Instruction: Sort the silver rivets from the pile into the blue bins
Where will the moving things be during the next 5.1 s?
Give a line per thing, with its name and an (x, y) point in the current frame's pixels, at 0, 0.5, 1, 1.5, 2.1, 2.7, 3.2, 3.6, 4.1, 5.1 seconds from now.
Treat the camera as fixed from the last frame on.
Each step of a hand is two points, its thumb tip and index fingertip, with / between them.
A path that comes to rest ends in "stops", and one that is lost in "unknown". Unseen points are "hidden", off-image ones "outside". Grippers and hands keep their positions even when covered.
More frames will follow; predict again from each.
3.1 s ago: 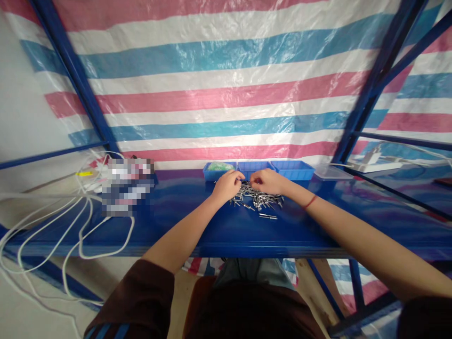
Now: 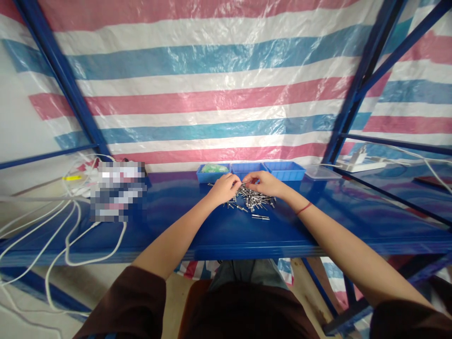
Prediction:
silver rivet: (241, 183) (242, 179) (242, 175) (245, 165) hidden hidden hidden hidden hidden hidden
silver rivet: hidden hidden hidden hidden hidden (240, 179) (241, 180) (241, 176) (249, 162) hidden
left hand: (240, 184)/(240, 187) (244, 180)/(246, 183) (241, 178)/(239, 177) (237, 188)/(242, 188) (243, 199)/(242, 198) (239, 179)/(240, 183) (244, 181)/(243, 182) (239, 179)/(238, 177) (245, 197)/(247, 195) (243, 196)/(242, 196)
right hand: (247, 184)/(243, 185) (242, 175)/(243, 178) (246, 175)/(243, 177) (244, 164)/(249, 169) (247, 180)/(246, 184) (241, 178)/(241, 180) (242, 178)/(242, 179) (245, 176)/(243, 180) (248, 163)/(249, 167) (250, 185)/(246, 189)

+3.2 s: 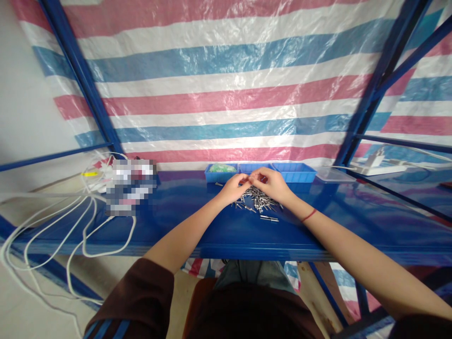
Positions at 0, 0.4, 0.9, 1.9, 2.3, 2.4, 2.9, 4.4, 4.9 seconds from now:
silver rivet: (249, 180) (250, 176) (257, 162) hidden hidden hidden hidden hidden hidden
silver rivet: hidden hidden hidden hidden hidden hidden (251, 182) (250, 178) (255, 163)
left hand: (252, 182)/(252, 182) (247, 179)/(246, 177) (253, 198)/(255, 195) (252, 196)/(250, 196) (250, 190)/(248, 193) (250, 189)/(248, 191) (250, 184)/(251, 186) (247, 177)/(250, 181) (244, 189)/(248, 189)
right hand: (251, 178)/(250, 179) (254, 176)/(251, 180) (257, 163)/(258, 167) (259, 186)/(255, 189) (258, 191)/(254, 194) (256, 194)/(253, 196) (254, 183)/(251, 186) (253, 175)/(251, 177) (254, 173)/(253, 164)

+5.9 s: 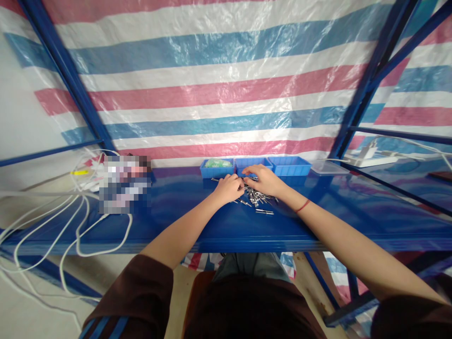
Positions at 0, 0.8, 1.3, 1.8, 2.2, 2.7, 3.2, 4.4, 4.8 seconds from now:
silver rivet: hidden (244, 175) (244, 173) (251, 155) hidden hidden hidden hidden hidden
left hand: (244, 188)/(242, 188) (246, 178)/(246, 179) (247, 176)/(246, 177) (245, 175)/(242, 170) (245, 189)/(247, 189) (246, 185)/(245, 188) (244, 180)/(244, 182) (245, 181)/(245, 182) (234, 175)/(240, 173)
right hand: (246, 179)/(242, 176) (247, 177)/(244, 176) (245, 174)/(244, 175) (252, 156)/(252, 161) (248, 166)/(249, 165) (255, 171)/(253, 174) (249, 181)/(248, 184) (248, 178)/(247, 180) (243, 188)/(239, 189)

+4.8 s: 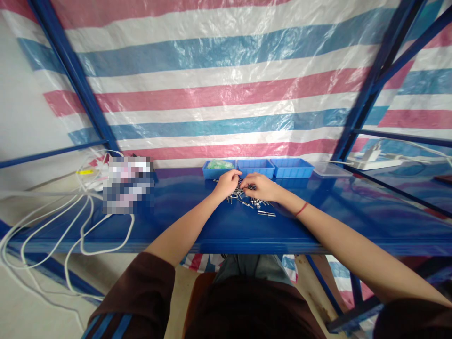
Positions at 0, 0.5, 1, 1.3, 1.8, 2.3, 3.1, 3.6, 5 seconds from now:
silver rivet: hidden hidden (246, 175) (245, 173) (242, 174) (248, 166) hidden hidden hidden
left hand: (236, 176)/(242, 175) (240, 176)/(244, 175) (244, 175)/(245, 181) (246, 176)/(247, 179) (247, 179)/(245, 180) (244, 172)/(241, 164) (225, 200)/(216, 190) (251, 190)/(243, 177) (245, 186)/(246, 188)
right hand: (245, 190)/(241, 191) (244, 195)/(244, 197) (248, 177)/(246, 178) (247, 172)/(247, 172) (244, 175)/(240, 177) (253, 166)/(250, 170) (245, 171)/(246, 172) (249, 182)/(248, 184) (249, 188)/(247, 189)

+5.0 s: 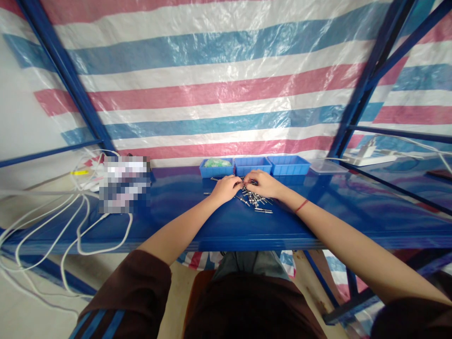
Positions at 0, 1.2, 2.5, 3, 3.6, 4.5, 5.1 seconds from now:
silver rivet: hidden hidden hidden hidden (237, 181) (239, 169) (238, 170)
left hand: (242, 184)/(243, 186) (215, 153)/(220, 156) (229, 184)/(230, 185) (234, 186)/(235, 186) (234, 185)/(237, 183) (238, 169)/(238, 170) (237, 171)/(239, 173)
right hand: (246, 186)/(244, 187) (209, 203)/(203, 206) (236, 192)/(235, 193) (241, 189)/(240, 190) (240, 189)/(241, 191) (238, 171)/(239, 176) (238, 170)/(241, 172)

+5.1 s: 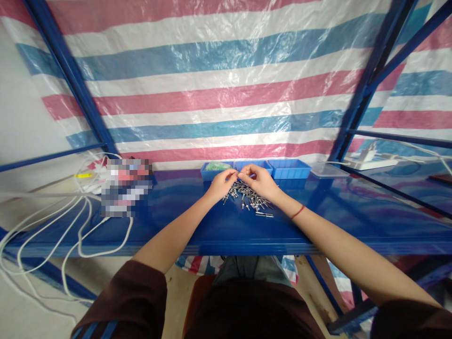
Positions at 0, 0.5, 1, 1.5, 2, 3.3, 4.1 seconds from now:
silver rivet: (239, 173) (262, 146) hidden hidden hidden hidden hidden
silver rivet: hidden hidden hidden hidden (243, 180) (251, 161) hidden
left hand: (238, 174)/(239, 176) (231, 169)/(234, 168) (235, 188)/(239, 188) (243, 192)/(243, 190) (242, 181)/(242, 183) (238, 185)/(242, 184) (240, 191)/(242, 190)
right hand: (239, 174)/(242, 176) (261, 148)/(261, 149) (247, 179)/(246, 183) (249, 185)/(248, 190) (247, 183)/(245, 182) (251, 164)/(250, 160) (245, 192)/(243, 194)

